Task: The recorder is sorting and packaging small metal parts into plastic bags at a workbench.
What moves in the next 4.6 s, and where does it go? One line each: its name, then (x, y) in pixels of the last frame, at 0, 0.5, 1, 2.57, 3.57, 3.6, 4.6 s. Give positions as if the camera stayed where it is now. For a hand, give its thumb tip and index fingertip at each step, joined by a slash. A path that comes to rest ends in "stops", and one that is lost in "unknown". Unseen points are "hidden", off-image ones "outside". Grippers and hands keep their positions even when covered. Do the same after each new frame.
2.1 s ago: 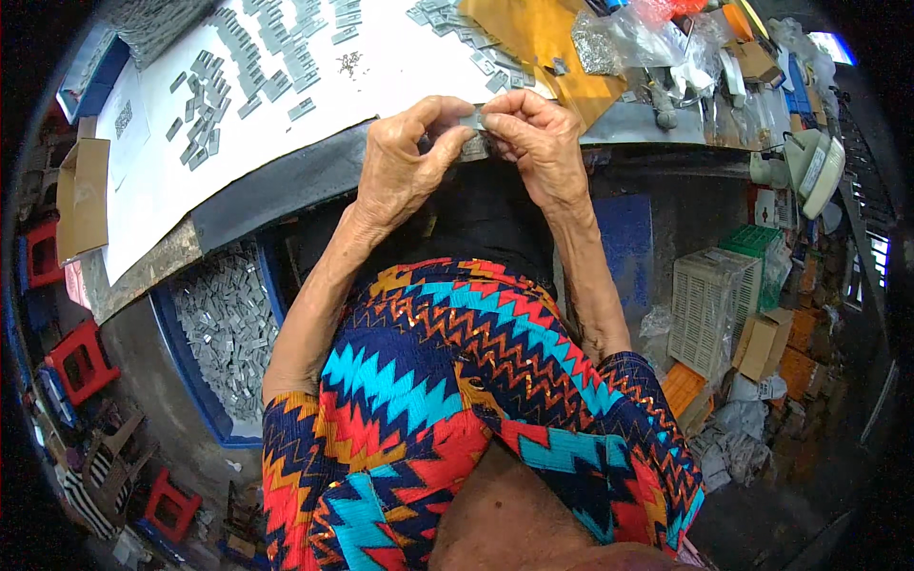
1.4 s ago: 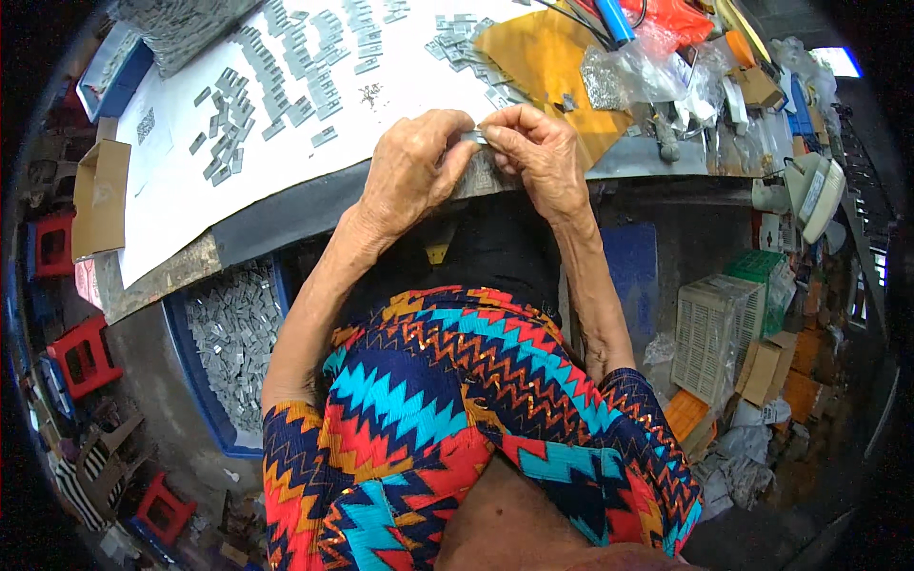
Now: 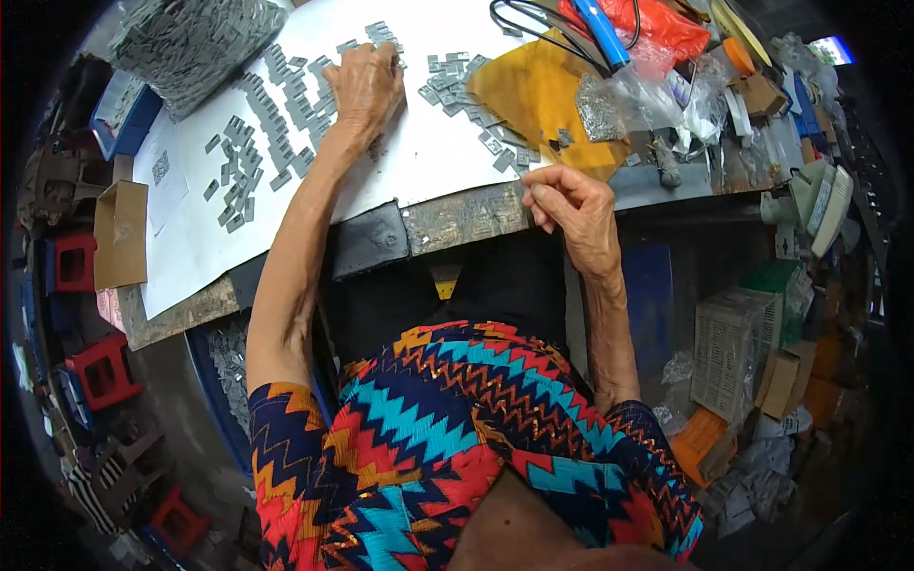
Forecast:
small gray rectangular plate: hidden hidden hidden (425, 159) (461, 201) (461, 200) (488, 179)
left hand: (392, 67)/(389, 62) (390, 63)/(385, 56) (425, 96)/(412, 87) (431, 169)/(424, 151) (462, 215)/(469, 193) (462, 214)/(469, 192) (484, 186)/(484, 160)
right hand: (538, 188)/(526, 183) (574, 166)/(564, 160) (591, 137)/(583, 131) (572, 123)/(579, 124) (579, 124)/(576, 115) (579, 125)/(577, 117) (511, 183)/(507, 179)

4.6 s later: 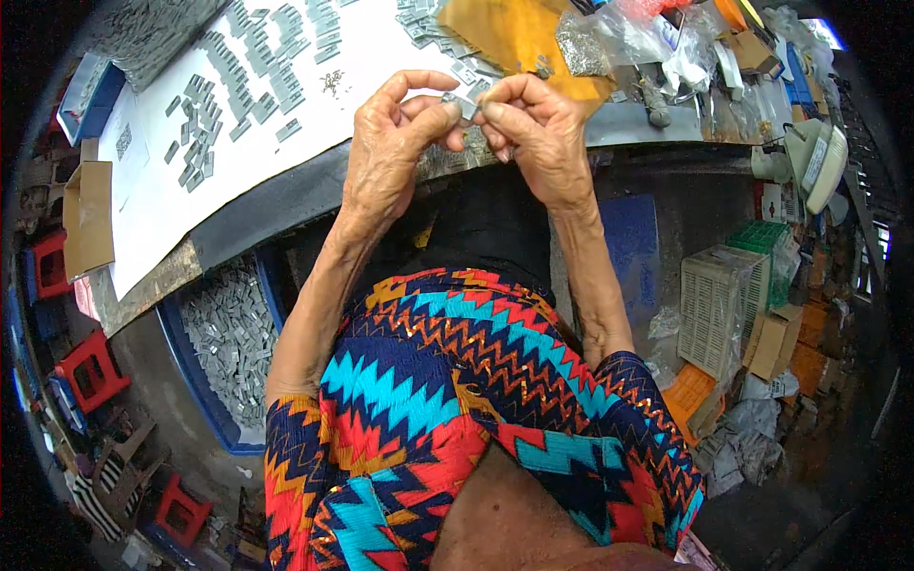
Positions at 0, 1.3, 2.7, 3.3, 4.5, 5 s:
small gray rectangular plate: (461, 106) (453, 120) (456, 122) (431, 84) (362, 9) hidden
left hand: (457, 111)/(457, 87) (438, 113)/(445, 122) (447, 128)/(454, 124) (429, 94)/(430, 77) (354, 16)/(348, 5) (368, 19)/(374, 6)
right hand: (487, 109)/(483, 106) (475, 126)/(475, 123) (476, 128)/(474, 123) (479, 91)/(470, 85) (549, 58)/(552, 59) (547, 56)/(556, 60)

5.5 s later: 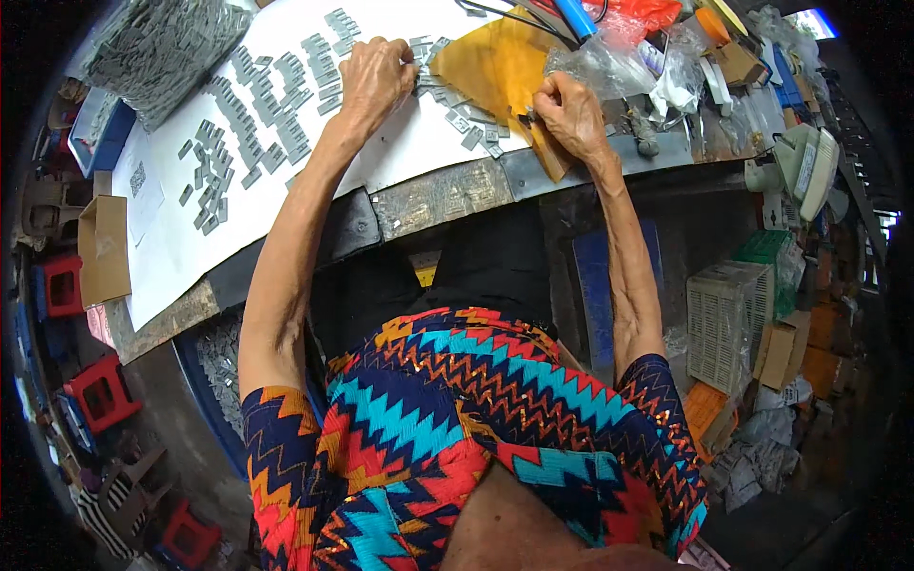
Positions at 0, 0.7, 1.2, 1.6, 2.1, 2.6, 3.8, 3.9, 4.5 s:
small gray rectangular plate: hidden hidden (416, 68) (447, 137) (454, 157) (453, 169) (451, 180) stops
left hand: (413, 68)/(407, 61) (408, 70)/(404, 59) (416, 76)/(411, 67) (445, 143)/(450, 127) (448, 160)/(449, 147) (441, 169)/(448, 158) (439, 177)/(447, 168) stops
right hand: (542, 94)/(549, 97) (553, 98)/(549, 97) (554, 106)/(550, 104) (512, 142)/(509, 142) (475, 161)/(476, 157) (466, 175)/(467, 166) (462, 181)/(462, 174) stops

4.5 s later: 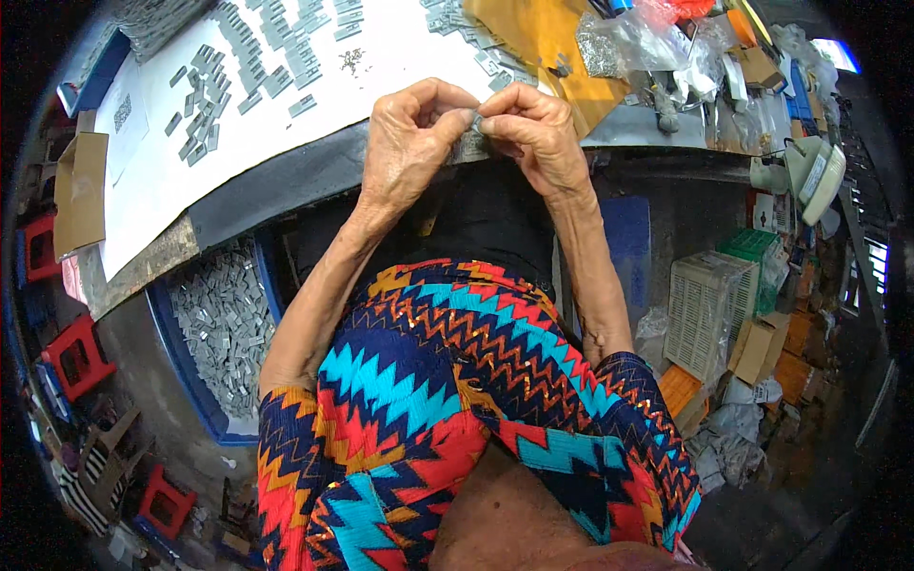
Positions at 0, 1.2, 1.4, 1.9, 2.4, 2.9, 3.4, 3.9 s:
small gray rectangular plate: (476, 121) (441, 138) (432, 136) (415, 130) (386, 119) (278, 125) hidden hidden
left hand: (467, 118)/(473, 111) (426, 133)/(433, 124) (416, 133)/(423, 124) (398, 126)/(404, 117) (375, 135)/(370, 112) (273, 133)/(263, 121) (251, 131)/(243, 123) (256, 132)/(251, 122)
right hand: (485, 126)/(483, 117) (452, 127)/(451, 129) (441, 126)/(442, 128) (421, 119)/(423, 124) (398, 106)/(399, 109) (372, 75)/(369, 88) (410, 94)/(404, 102) (413, 110)/(408, 118)

